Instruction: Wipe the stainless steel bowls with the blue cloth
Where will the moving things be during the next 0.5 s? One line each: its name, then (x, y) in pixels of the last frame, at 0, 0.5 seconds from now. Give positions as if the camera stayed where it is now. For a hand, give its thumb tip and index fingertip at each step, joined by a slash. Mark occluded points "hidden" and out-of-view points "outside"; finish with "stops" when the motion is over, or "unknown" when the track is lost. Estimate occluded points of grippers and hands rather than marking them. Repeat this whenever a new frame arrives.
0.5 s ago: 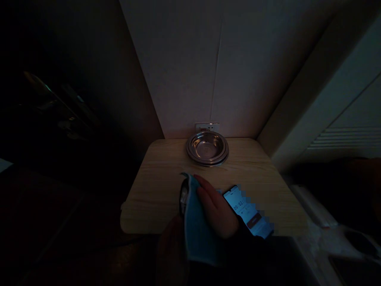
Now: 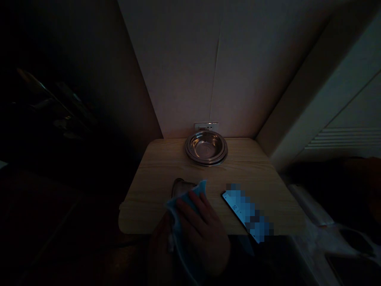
blue cloth: (183, 218) (207, 242)
right hand: (182, 231)/(172, 212) (190, 213)/(184, 193)

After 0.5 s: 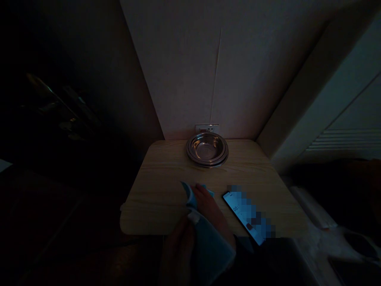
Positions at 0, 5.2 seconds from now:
blue cloth: (208, 242) (187, 225)
right hand: (191, 214)/(185, 194) (190, 233)/(182, 208)

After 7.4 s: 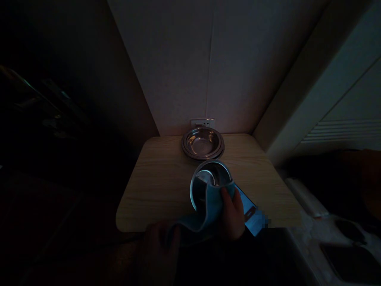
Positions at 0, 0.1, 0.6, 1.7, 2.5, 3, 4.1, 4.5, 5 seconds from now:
blue cloth: (208, 208) (207, 210) (208, 204) (197, 200) (191, 197) (190, 196) (188, 195) (188, 196) (189, 199)
stainless steel bowl: (210, 186) (208, 187) (207, 185) (188, 191) (196, 185) (200, 183) (193, 178) (193, 177) (192, 181)
left hand: (177, 225)/(172, 228) (177, 219)/(172, 232) (193, 229)/(197, 238) (188, 201)/(188, 200) (187, 198)/(184, 197) (188, 198)/(184, 198) (185, 195)/(177, 197) stops
right hand: (224, 188)/(222, 183) (224, 188)/(222, 183) (225, 190)/(225, 182) (198, 198)/(199, 193) (200, 195)/(196, 195) (204, 194)/(199, 193) (200, 197)/(202, 191) (202, 197)/(203, 191) (201, 201)/(202, 192)

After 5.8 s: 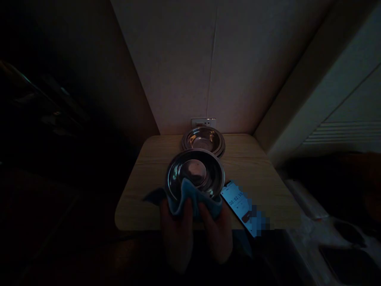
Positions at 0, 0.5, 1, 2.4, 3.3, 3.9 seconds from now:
blue cloth: (189, 197) (191, 198) (193, 201) (260, 195) (190, 210) (202, 214)
stainless steel bowl: (195, 176) (197, 178) (199, 180) (188, 192) (183, 186) (197, 191)
left hand: (187, 197)/(178, 195) (187, 197)/(180, 197) (194, 200)/(188, 197) (173, 201)/(174, 215) (168, 204)/(169, 219) (179, 204)/(178, 216)
right hand: (204, 200)/(204, 193) (202, 202)/(203, 194) (205, 199)/(210, 189) (276, 195)/(283, 185) (194, 250)/(184, 227) (203, 240)/(192, 228)

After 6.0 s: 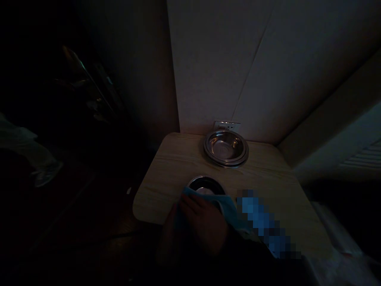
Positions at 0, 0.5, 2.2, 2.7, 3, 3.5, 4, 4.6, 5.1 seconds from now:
blue cloth: (217, 207) (214, 199) (217, 196) (221, 191) (219, 190) (221, 189) (221, 189) (221, 191) (222, 192)
right hand: (186, 212)/(177, 202) (192, 199)/(184, 186) (194, 203)/(186, 189) (200, 192)/(196, 193) (200, 201)/(197, 203) (201, 193)/(199, 195) (203, 192)/(200, 194) (206, 203)/(202, 204) (206, 206)/(202, 205)

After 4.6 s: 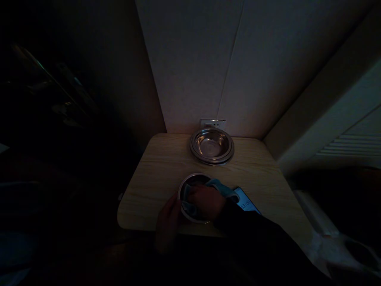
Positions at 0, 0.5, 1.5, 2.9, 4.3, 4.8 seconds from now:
blue cloth: (210, 190) (210, 191) (206, 190) (206, 204) (217, 211) (208, 208)
right hand: (195, 204)/(191, 205) (195, 206)/(191, 206) (186, 196)/(178, 184) (181, 215)/(178, 208) (191, 224)/(186, 216) (177, 213)/(176, 202)

